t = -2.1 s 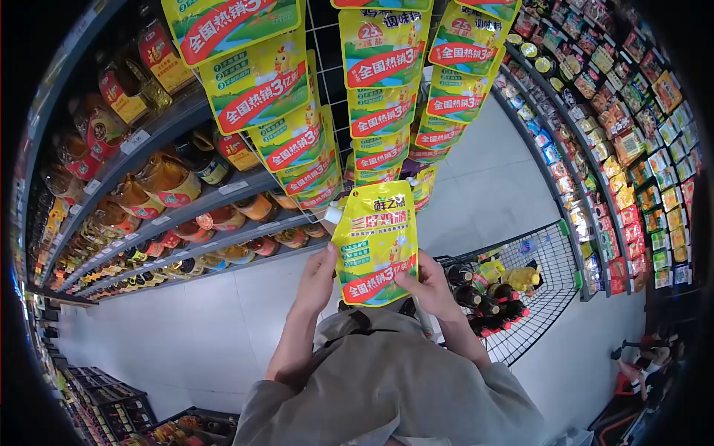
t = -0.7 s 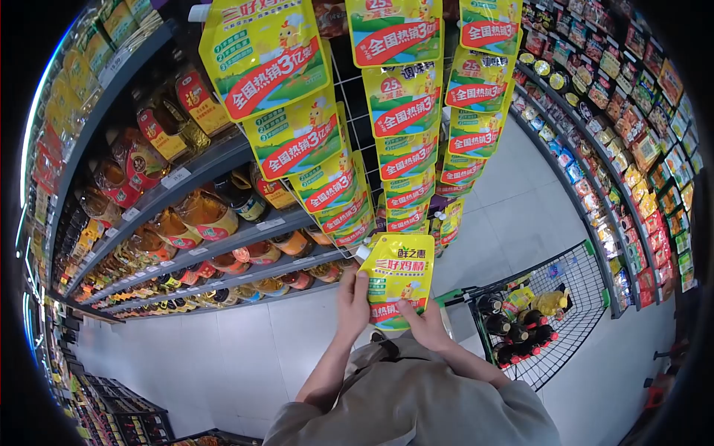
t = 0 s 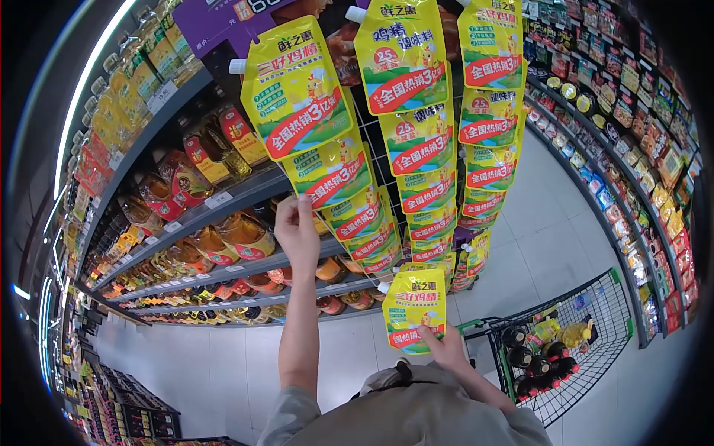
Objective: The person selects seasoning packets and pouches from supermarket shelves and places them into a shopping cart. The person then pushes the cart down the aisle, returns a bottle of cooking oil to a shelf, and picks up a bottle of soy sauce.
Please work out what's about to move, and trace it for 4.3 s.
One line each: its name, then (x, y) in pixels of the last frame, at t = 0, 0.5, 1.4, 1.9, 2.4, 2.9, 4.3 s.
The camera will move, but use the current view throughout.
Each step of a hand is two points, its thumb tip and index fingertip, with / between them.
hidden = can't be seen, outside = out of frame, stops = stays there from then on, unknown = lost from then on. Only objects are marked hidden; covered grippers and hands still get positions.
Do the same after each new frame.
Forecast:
yellow spouted seasoning pouch: (415, 310) (386, 253) (348, 203) (351, 202) (361, 216) stops
yellow spouted seasoning pouch: (546, 331) (546, 331) (546, 331) (546, 331) (546, 331) (546, 331) (456, 292)
wire shopping cart with green trim: (558, 343) (558, 343) (558, 343) (558, 343) (558, 343) (580, 335) (556, 328)
yellow seasoning pouch with red lettering: (292, 91) (267, 96) (259, 93) (277, 99) (301, 123) stops
yellow seasoning pouch with red lettering: (329, 173) (291, 180) (279, 173) (297, 179) (329, 174) stops
left hand: (304, 198)/(306, 200) (248, 203)/(258, 198) (243, 206)/(253, 194) (259, 207)/(269, 193) (314, 248)/(305, 238) (494, 357)/(494, 355) (453, 319)/(455, 304)
right hand: (422, 329)/(420, 321) (397, 275)/(395, 267) (359, 224)/(355, 215) (366, 226)/(383, 221) (452, 358)/(455, 360) (539, 334)/(539, 340) (443, 328)/(452, 317)

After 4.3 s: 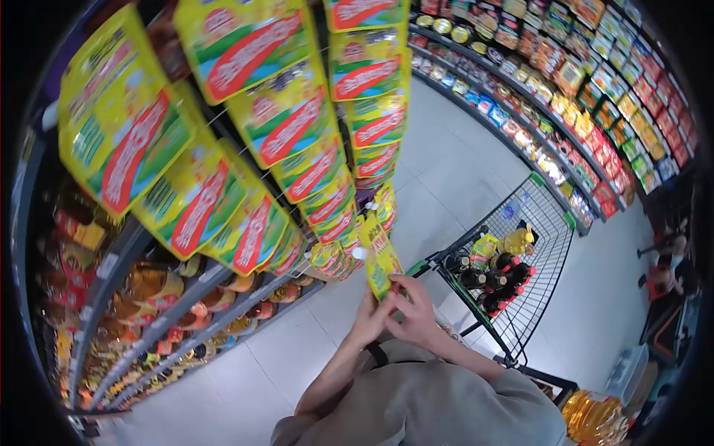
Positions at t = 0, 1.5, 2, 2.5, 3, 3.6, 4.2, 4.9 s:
yellow spouted seasoning pouch: (379, 256) (364, 275) (360, 276) (353, 292) (358, 281) (355, 282) (342, 307) (377, 252)
left hand: (391, 294)/(386, 275) (375, 330)/(363, 307) (372, 330)/(358, 305) (354, 319)/(384, 316) (353, 333)/(347, 319) (351, 333)/(347, 324) (346, 319)/(356, 324) (296, 209)/(284, 200)
right hand: (386, 309)/(390, 295) (396, 301)/(386, 289) (389, 302)/(379, 293) (369, 297)/(358, 287) (378, 276)/(370, 268) (379, 257)/(364, 265) (375, 300)/(363, 259) (400, 257)/(393, 239)

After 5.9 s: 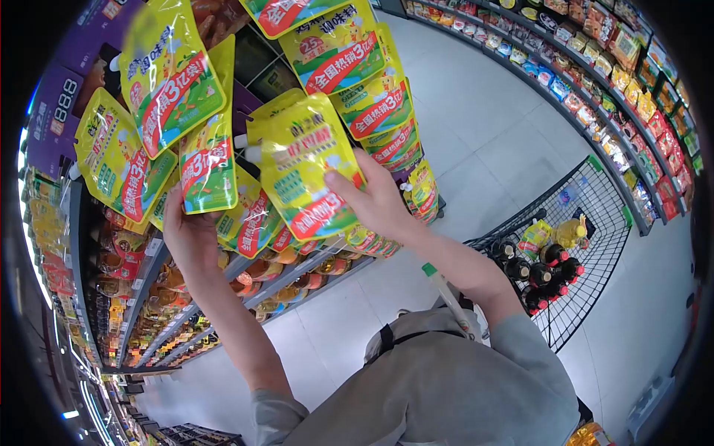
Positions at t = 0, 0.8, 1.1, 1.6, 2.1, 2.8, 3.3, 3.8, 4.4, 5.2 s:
yellow spouted seasoning pouch: (309, 169) (287, 160) (276, 152) (303, 152) (300, 169) stops
yellow spouted seasoning pouch: (537, 235) (537, 235) (537, 235) (537, 235) (537, 235) (542, 228) (536, 219) (514, 219) (365, 269) (392, 241)
wire shopping cart with green trim: (554, 251) (554, 251) (554, 251) (554, 251) (554, 251) (564, 241) (564, 241) (567, 230) stops
yellow seasoning pouch with blue lettering: (170, 76) (168, 71) (166, 71) (185, 63) stops
yellow seasoning pouch with blue lettering: (209, 151) (211, 150) (206, 153) (247, 130) (246, 116) stops
left hand: (174, 190)/(185, 176) (178, 193)/(191, 177) (175, 194)/(187, 176) (213, 182)/(220, 178) (445, 283)/(446, 277) (477, 293)/(477, 291) (488, 286)/(487, 284) (496, 264)/(482, 229) (340, 286)/(365, 275) (354, 247)/(373, 249)
right hand: (330, 176)/(330, 161) (305, 169)/(309, 159) (294, 158)/(306, 156) (330, 183)/(346, 161) (477, 289)/(480, 287) (525, 229)/(528, 234) (537, 222)/(537, 227) (512, 243)/(514, 229) (378, 297)/(376, 280) (416, 267)/(407, 254)

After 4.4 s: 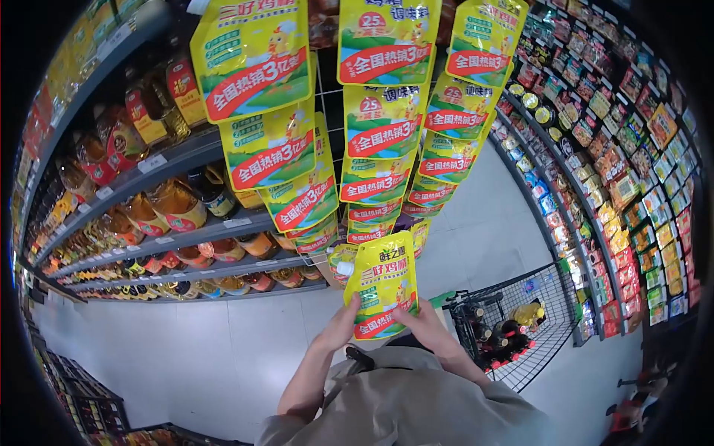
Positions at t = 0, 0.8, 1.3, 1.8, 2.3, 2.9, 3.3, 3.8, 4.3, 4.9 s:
yellow spouted seasoning pouch: (383, 287) (423, 270) (445, 254) (463, 249) (463, 237) (455, 138) (458, 142) (449, 143) (451, 146) (447, 164)
left hand: (352, 294)/(370, 293) (397, 262)/(405, 270) (406, 225)/(403, 214) (449, 128)/(444, 131) (438, 111)/(452, 115) (436, 106)/(454, 116) (436, 107)/(453, 119) (438, 108)/(454, 117) (444, 111)/(460, 119) (472, 220)/(468, 210)
right hand: (393, 313)/(389, 299) (437, 297)/(427, 285) (461, 276)/(449, 268) (474, 272)/(467, 259) (474, 264)/(467, 252) (471, 167)/(460, 159) (475, 169)/(464, 162) (468, 172)/(458, 164) (470, 171)/(462, 165) (492, 303)/(494, 301)

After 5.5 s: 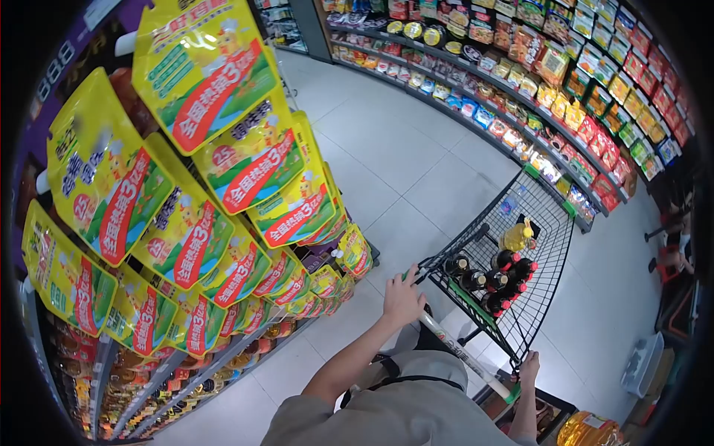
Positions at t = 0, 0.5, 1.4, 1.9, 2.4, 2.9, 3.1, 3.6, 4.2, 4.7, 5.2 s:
wire shopping cart with green trim: (504, 262) (506, 244) (485, 187) (461, 159) (442, 139) (420, 117) (409, 108) (395, 104) (377, 106) (371, 103) (356, 96)
left hand: (423, 297)/(412, 291) (416, 296)/(414, 287) (435, 262)/(428, 253) (431, 224)/(423, 218) (424, 181)/(416, 180) (411, 155)/(404, 152) (407, 148)/(400, 145) (399, 130)/(393, 131) (387, 122)/(380, 126) (384, 127)/(377, 126) (372, 124)/(366, 128)
right hand: (533, 350)/(527, 356) (533, 342)/(532, 348) (548, 255)/(550, 262) (545, 206)/(546, 213) (526, 162)/(529, 168) (499, 123)/(502, 128) (489, 112)/(492, 117) (464, 94)/(469, 97) (441, 81)/(447, 84) (360, 88)/(358, 87) (278, 173)/(267, 182)

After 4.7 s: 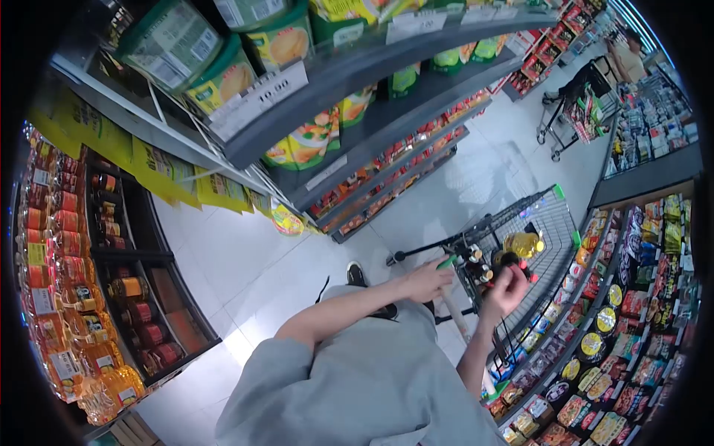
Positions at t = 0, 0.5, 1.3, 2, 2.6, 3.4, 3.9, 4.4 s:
wire shopping cart with green trim: (508, 268) (516, 251) (530, 256) stops
large green and yellow Knorr pouch: (301, 143) (303, 148) (390, 183) (479, 193) (473, 195) (500, 210) (508, 213) (500, 214)
left hand: (440, 294)/(448, 282) (432, 283)/(435, 270) (393, 257)/(390, 238) (441, 257)/(442, 232) (441, 264)/(438, 239) (471, 295)/(491, 281) (471, 296)/(495, 289) (455, 290)/(478, 288)
right hand: (507, 270)/(513, 266) (315, 139)/(316, 121) (411, 173)/(405, 141) (493, 221)/(482, 203) (504, 212)/(475, 206) (502, 195)/(447, 214) (515, 204)/(456, 205) (508, 206)/(445, 200)

